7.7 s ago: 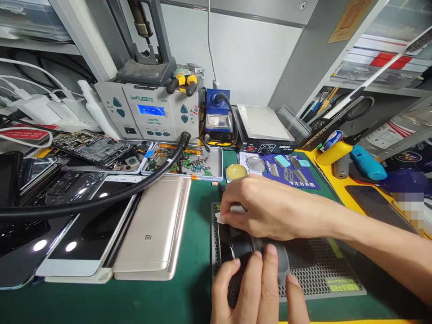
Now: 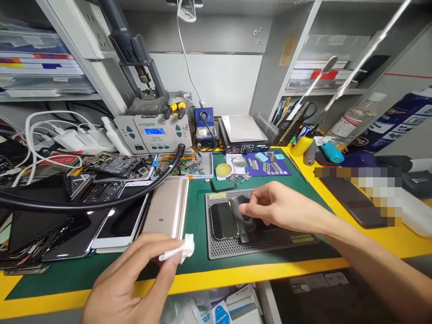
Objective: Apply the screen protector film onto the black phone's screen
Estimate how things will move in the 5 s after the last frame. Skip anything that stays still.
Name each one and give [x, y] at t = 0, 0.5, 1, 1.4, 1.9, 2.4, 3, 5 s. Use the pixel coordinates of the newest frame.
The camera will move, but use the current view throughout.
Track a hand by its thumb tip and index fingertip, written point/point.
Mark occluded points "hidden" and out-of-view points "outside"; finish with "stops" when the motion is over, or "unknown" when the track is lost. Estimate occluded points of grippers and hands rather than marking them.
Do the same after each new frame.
small white cleaning wipe: [182, 248] [199, 208] [206, 201] [204, 192] [211, 192] [217, 200] [217, 208] hidden
left hand: [180, 250]/[179, 242] [197, 209]/[201, 207] [205, 192]/[207, 197] [207, 195]/[206, 195] [210, 192]/[213, 196] [211, 204]/[220, 209] [206, 215]/[219, 218] unknown
right hand: [239, 208]/[260, 219] [246, 210]/[262, 218] [248, 212]/[265, 218] [249, 213]/[263, 220] [250, 212]/[263, 220] [250, 210]/[262, 223] [249, 211]/[264, 223] [252, 214]/[263, 222]

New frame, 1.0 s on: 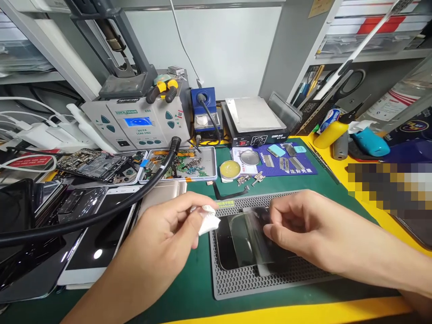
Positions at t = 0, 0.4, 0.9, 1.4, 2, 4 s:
small white cleaning wipe: [208, 221] [204, 208] [214, 206] [222, 214] [223, 225] hidden
left hand: [207, 210]/[209, 212] [209, 212]/[208, 210] [213, 206]/[217, 211] [215, 221]/[227, 226] [209, 239]/[226, 238] unknown

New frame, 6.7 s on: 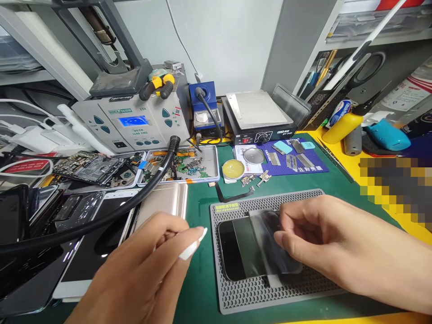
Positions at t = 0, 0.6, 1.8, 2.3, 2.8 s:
small white cleaning wipe: [193, 245] [214, 231] [222, 259] [213, 238] [228, 228]
left hand: [182, 244]/[206, 231] [200, 232]/[219, 231] [217, 266]/[228, 264] [199, 244]/[222, 238] [218, 227]/[232, 238]
right hand: [279, 241]/[300, 255] [278, 240]/[300, 254] [275, 242]/[307, 256] [276, 244]/[311, 254] unknown

